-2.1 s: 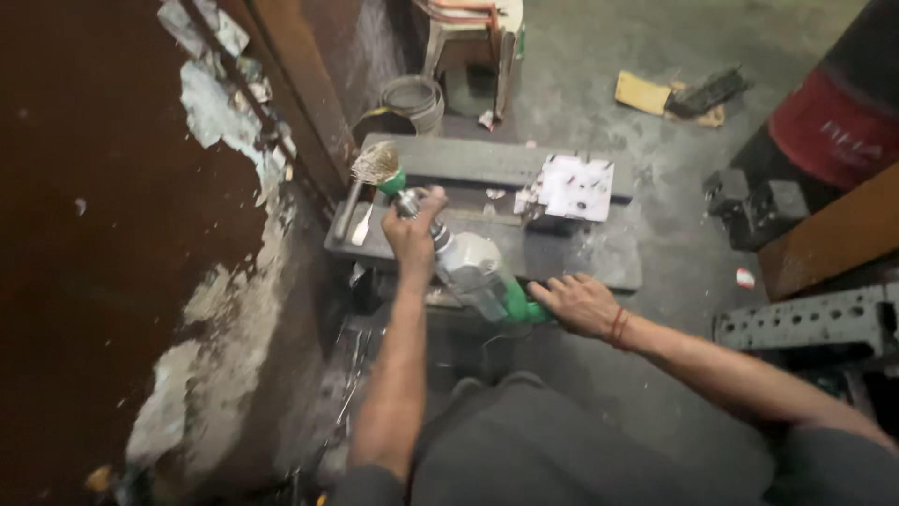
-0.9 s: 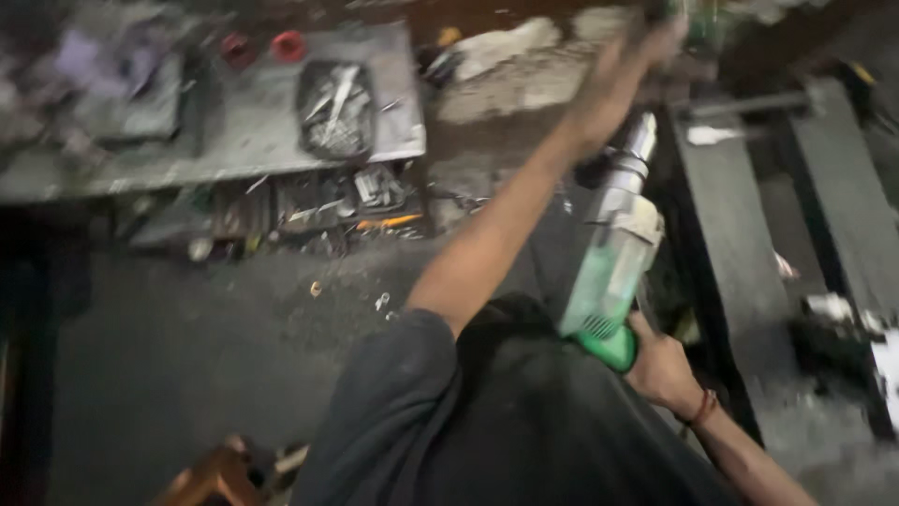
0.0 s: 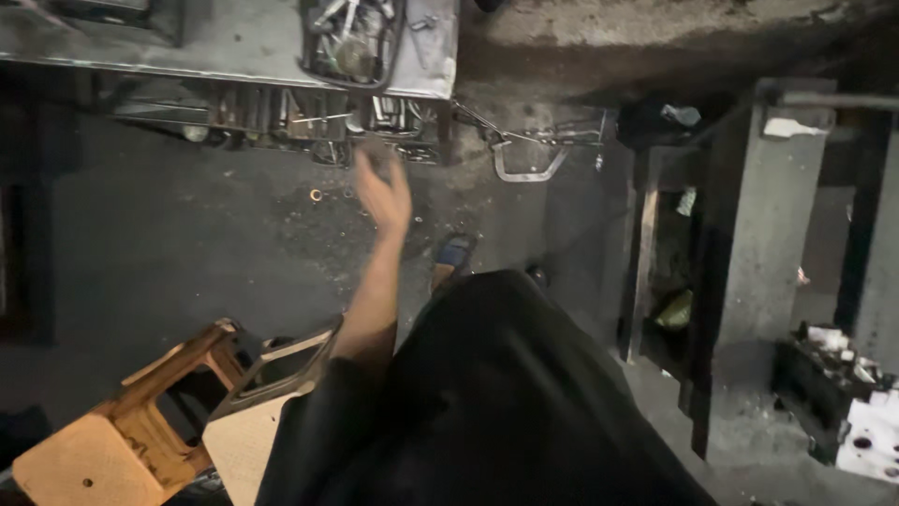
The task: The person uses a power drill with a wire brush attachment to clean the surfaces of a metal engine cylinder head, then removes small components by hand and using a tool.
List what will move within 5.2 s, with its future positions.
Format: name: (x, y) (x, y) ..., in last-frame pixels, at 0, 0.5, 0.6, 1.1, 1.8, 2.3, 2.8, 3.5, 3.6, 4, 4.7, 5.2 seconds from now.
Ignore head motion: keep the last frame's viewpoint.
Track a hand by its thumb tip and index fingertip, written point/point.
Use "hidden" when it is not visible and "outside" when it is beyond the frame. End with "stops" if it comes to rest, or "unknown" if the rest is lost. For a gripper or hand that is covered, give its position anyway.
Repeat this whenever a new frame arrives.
green power drill: (660, 298) (672, 327) (710, 340) (708, 195) (733, 212) stops
silver engine cylinder head: (847, 401) (847, 401) (847, 401) (847, 401) (847, 401) (847, 401) (852, 489) (848, 473) (860, 472) outside (852, 479) (842, 454)
left hand: (396, 159)/(367, 149) (399, 285)/(383, 280) (394, 269)/(378, 266) (456, 306)/(450, 300) (560, 191)/(549, 189) (764, 357)/(744, 346) (824, 414)/(780, 396) (776, 412)/(780, 420) (784, 415)/(783, 422) (845, 433)/(848, 436) (887, 446)/(879, 440) (833, 390)/(826, 402)
right hand: (609, 338)/(622, 334) (671, 369)/(668, 370) (710, 358)/(702, 358) (677, 220)/(717, 214) (693, 362)/(699, 367) outside outside outside outside outside outside outside

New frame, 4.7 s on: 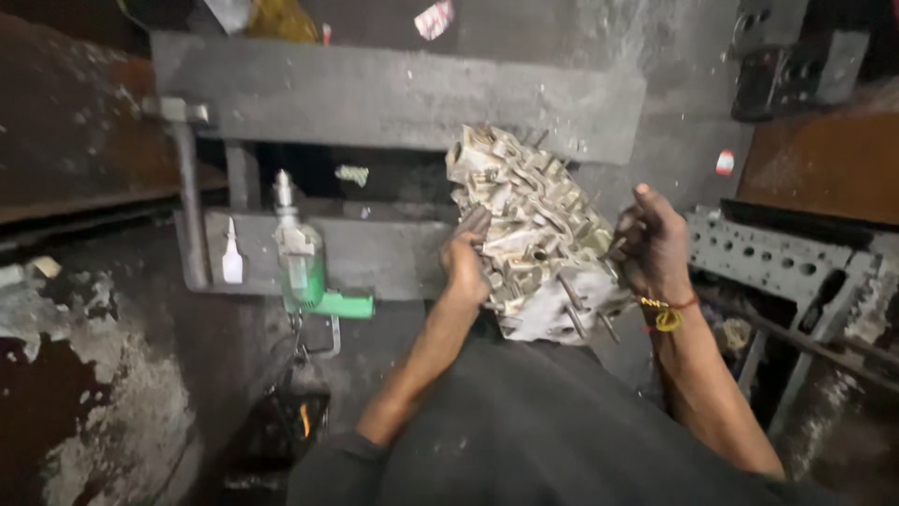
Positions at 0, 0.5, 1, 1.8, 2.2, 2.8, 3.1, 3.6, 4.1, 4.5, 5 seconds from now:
silver engine cylinder head: (534, 232) (524, 187) (472, 197) stops
shiny thin-tipped punch tool: (232, 256) (232, 256) (232, 256) (236, 227) (240, 227) (424, 288) (527, 309) (581, 406) (567, 355) (561, 368) (572, 365)
left hand: (479, 239)/(485, 208) (453, 186)/(472, 184) (374, 333)/(366, 338) (215, 249)/(196, 243) (210, 247)/(187, 234) (387, 345)/(380, 327) (452, 253)/(436, 239) (450, 152)/(451, 149) (443, 157)/(445, 154) (447, 136)/(434, 117) (444, 118)/(444, 117)
right hand: (650, 187)/(642, 220) (584, 216)/(586, 242) (605, 285)/(605, 301) (483, 370)/(489, 369) (462, 421)/(467, 425) (390, 360)/(393, 320) (499, 341)/(501, 332) (549, 393)/(557, 411) (556, 357)/(556, 376) (550, 365)/(554, 379) (554, 369)/(554, 389)

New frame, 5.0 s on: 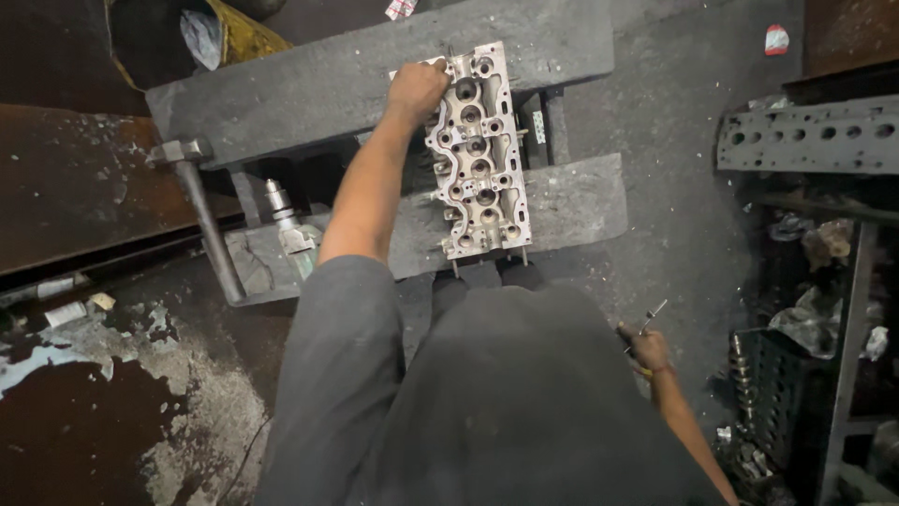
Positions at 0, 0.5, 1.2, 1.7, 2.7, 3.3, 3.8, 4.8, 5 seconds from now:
shiny thin-tipped punch tool: (648, 319) (638, 337) (631, 281) (634, 283) (619, 285) (622, 298) (590, 275) (545, 76) (555, 67)
left hand: (434, 84)/(434, 83) (439, 173)/(437, 156) (440, 125)/(443, 123) (394, 200)/(389, 201) (425, 248)/(426, 240) (451, 154)/(461, 143) (434, 186)/(420, 172) (489, 376)/(486, 379) (494, 377)/(485, 382)
right hand: (614, 315)/(620, 337) (608, 327)/(614, 335) (614, 276)/(612, 276) (612, 280)/(618, 292) (594, 290)/(599, 293) (600, 302)/(606, 304) (562, 274)/(563, 259) (539, 84)/(526, 86) (537, 82)/(536, 78)

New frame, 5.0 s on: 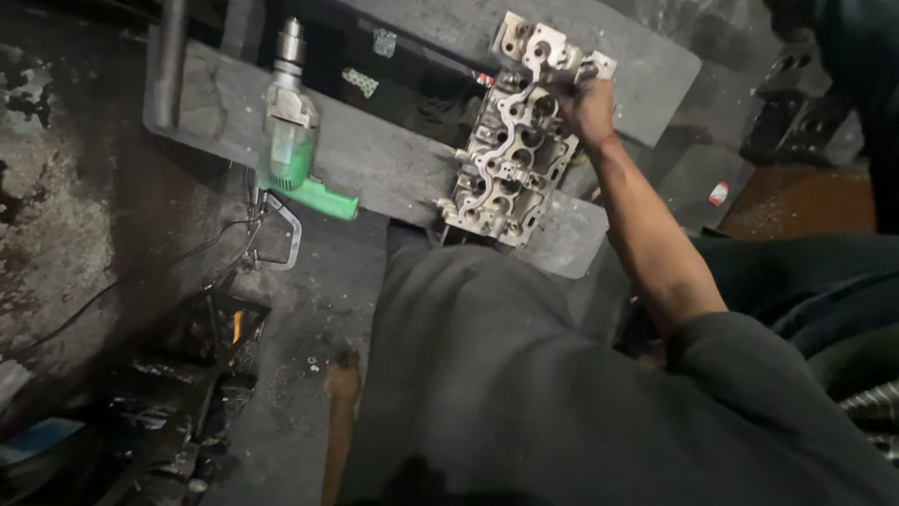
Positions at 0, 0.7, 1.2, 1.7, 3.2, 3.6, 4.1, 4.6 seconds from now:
shiny thin-tipped punch tool: (573, 82) (574, 86) (569, 90) (576, 63) (573, 66) (567, 53) (565, 66) (574, 81)
left hand: (358, 344)/(346, 344) (356, 340)/(345, 344) (349, 345)/(340, 349) (351, 334)/(343, 334) (358, 325)/(351, 323) (364, 345)/(362, 344) (408, 368)/(402, 369) (413, 370)/(410, 369)
right hand: (550, 84)/(552, 80) (553, 97)/(555, 85) (549, 103)/(544, 99) (557, 72)/(554, 63) (554, 71)/(567, 79) (548, 58)/(563, 60) (553, 67)/(570, 69) (562, 82)/(573, 85)

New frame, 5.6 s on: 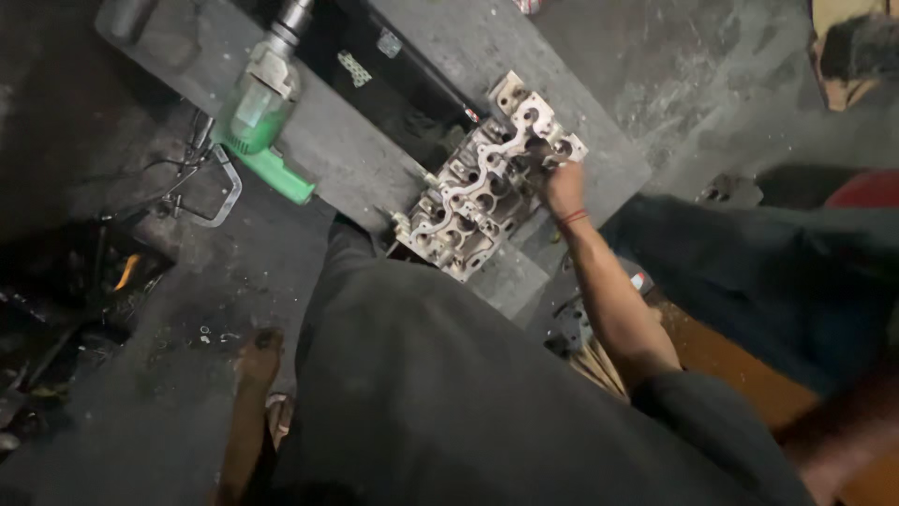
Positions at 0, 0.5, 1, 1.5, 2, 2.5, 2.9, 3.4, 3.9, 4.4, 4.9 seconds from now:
left hand: (280, 332)/(276, 330) (291, 330)/(287, 330) (286, 343)/(281, 340) (293, 348)/(290, 343) (295, 336)/(290, 335) (281, 327)/(269, 325) (282, 322)/(273, 318) (280, 326)/(273, 321) (274, 319)/(270, 318) (270, 301)/(264, 299) (258, 307)/(251, 304)
right hand: (534, 161)/(531, 150) (538, 151)/(540, 142) (545, 147)/(548, 144) (542, 148)/(545, 142) (540, 145)/(544, 142) (543, 141)/(547, 132) (537, 147)/(540, 139) (540, 136)/(547, 125) (545, 136)/(550, 124) (529, 157)/(537, 151) (535, 151)/(541, 156)

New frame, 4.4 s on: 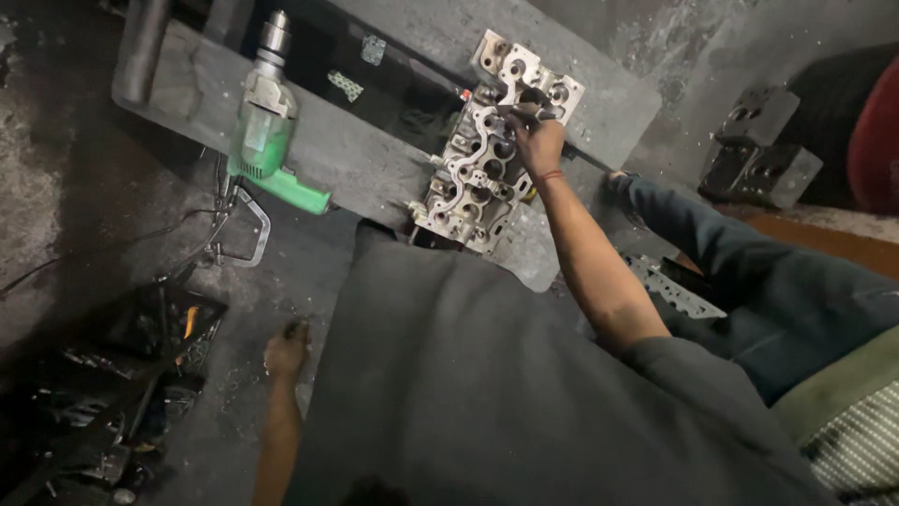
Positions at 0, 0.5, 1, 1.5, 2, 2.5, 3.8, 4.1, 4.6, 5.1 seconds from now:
shiny thin-tipped punch tool: (530, 114) (533, 118) (523, 110) (544, 112) (525, 118) (552, 123) (500, 204) (526, 223) (538, 261) (526, 251)
left hand: (305, 323)/(299, 322) (295, 331)/(289, 330) (294, 341)/(282, 340) (296, 379)/(288, 375) (227, 340)/(218, 338) (207, 352)/(197, 351) (312, 368)/(300, 367) (419, 223)/(410, 211) (468, 174)/(463, 156) (461, 178)/(455, 172)
right hand: (512, 119)/(518, 111) (516, 111)/(524, 115) (501, 108)/(518, 123) (517, 109)/(522, 122) (503, 110)/(514, 127) (526, 105)/(536, 113) (481, 209)/(484, 199) (511, 223)/(515, 215) (521, 257)/(527, 249) (511, 250)/(517, 242)

